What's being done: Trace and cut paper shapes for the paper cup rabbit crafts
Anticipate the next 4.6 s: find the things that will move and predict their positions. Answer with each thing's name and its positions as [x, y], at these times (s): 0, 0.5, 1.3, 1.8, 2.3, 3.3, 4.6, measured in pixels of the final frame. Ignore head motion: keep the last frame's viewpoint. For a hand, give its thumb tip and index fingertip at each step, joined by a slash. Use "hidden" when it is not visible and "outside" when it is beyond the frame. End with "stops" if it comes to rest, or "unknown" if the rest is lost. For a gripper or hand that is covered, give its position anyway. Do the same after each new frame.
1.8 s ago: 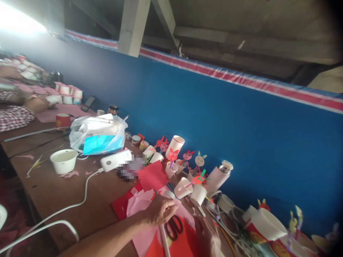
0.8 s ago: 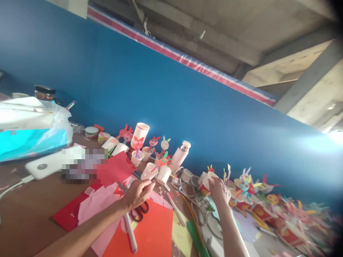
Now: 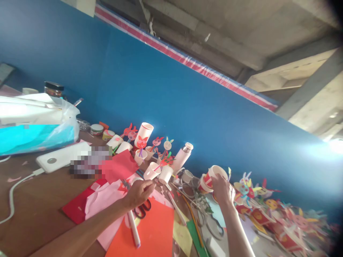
stack of red paper cups: [213, 178] [219, 176] [210, 182] [198, 171] [158, 184] [156, 193] hidden
left hand: [154, 185]/[147, 193] [154, 187]/[149, 195] [153, 187]/[149, 195] [155, 184]/[154, 174] [160, 201]/[156, 171] [158, 203]/[162, 176] unknown
right hand: [213, 176]/[212, 176] [216, 177]/[219, 176] [205, 184]/[208, 182] [199, 177]/[204, 181] [163, 189]/[161, 197] [180, 190]/[176, 193] [180, 189]/[175, 191]

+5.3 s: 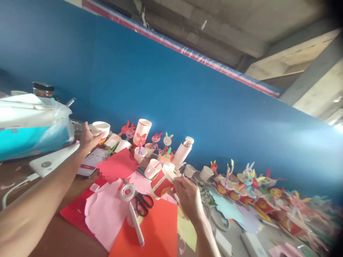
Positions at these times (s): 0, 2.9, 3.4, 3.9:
red paper cup: [163, 182] hidden hidden [133, 179]
stack of red paper cups: [100, 131] [95, 134] [96, 130] [110, 118]
right hand: [176, 182]/[172, 186] [100, 133]/[103, 129] [101, 129]/[103, 126] [119, 128]/[120, 128]

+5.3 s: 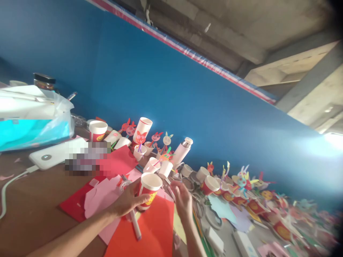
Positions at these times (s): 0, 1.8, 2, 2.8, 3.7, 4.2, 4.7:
red paper cup: [148, 190] [155, 204] [163, 234] [126, 169] [120, 150] [130, 177] [111, 153]
left hand: [151, 195]/[153, 184] [153, 214]/[157, 184] [157, 256]/[168, 212] [115, 168]/[122, 155] [112, 147]/[115, 142] [128, 181]/[133, 159] [112, 153]/[110, 142]
right hand: [177, 186]/[173, 183] [169, 194]/[166, 195] unknown

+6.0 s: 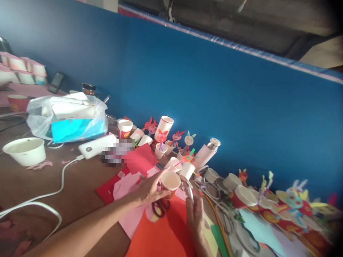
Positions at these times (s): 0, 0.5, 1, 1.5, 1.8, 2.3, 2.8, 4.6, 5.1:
red paper cup: [169, 184] [175, 199] [175, 199] [178, 193] [194, 192] [181, 195] stops
white cup with orange, green-eared rabbit: [173, 165] [173, 165] [173, 165] [173, 165] [173, 165] [173, 165] [178, 167] [171, 155] [171, 156]
white cup with red rabbit: [187, 171] [187, 171] [187, 171] [187, 171] [187, 171] [187, 171] [187, 171] [196, 166] [189, 166]
white glue pen: hidden hidden [187, 197] [185, 205] [203, 205] [223, 193] [206, 184] hidden hidden
left hand: [170, 192]/[168, 168] [166, 179]/[171, 172] [161, 165]/[165, 166] [162, 165]/[165, 166] [164, 165]/[166, 164] [168, 171]/[171, 158] [177, 177]/[181, 159] [172, 154]/[171, 145] unknown

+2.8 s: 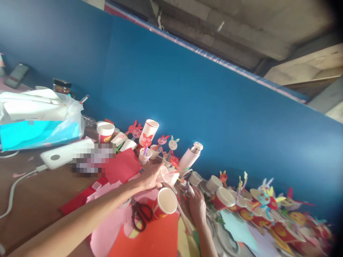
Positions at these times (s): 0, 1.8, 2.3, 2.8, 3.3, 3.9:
white cup with orange, green-eared rabbit: [163, 173] [155, 162] [155, 162] [156, 163] [155, 167] [157, 166]
white cup with red rabbit: [173, 177] [181, 172] [174, 172] stops
white glue pen: [191, 190] hidden hidden hidden hidden [171, 185]
left hand: [161, 185]/[166, 165] [156, 160]/[156, 151] unknown
right hand: [189, 191]/[187, 186] [178, 176]/[191, 170] [170, 176]/[182, 169] unknown

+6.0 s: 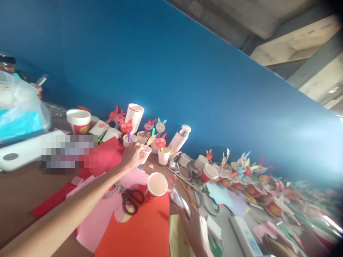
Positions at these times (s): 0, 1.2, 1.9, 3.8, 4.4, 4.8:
white glue pen: [178, 200] [164, 208] [178, 211] stops
slim white pen: hidden hidden hidden hidden [188, 189] [200, 166]
left hand: [145, 153]/[144, 150] [137, 139]/[139, 138] [129, 159]/[130, 162] [119, 163]/[120, 165] [102, 152]/[104, 153] [107, 155]/[109, 156]
right hand: [182, 204]/[181, 206] [165, 202]/[160, 199] [164, 168]/[164, 174] unknown

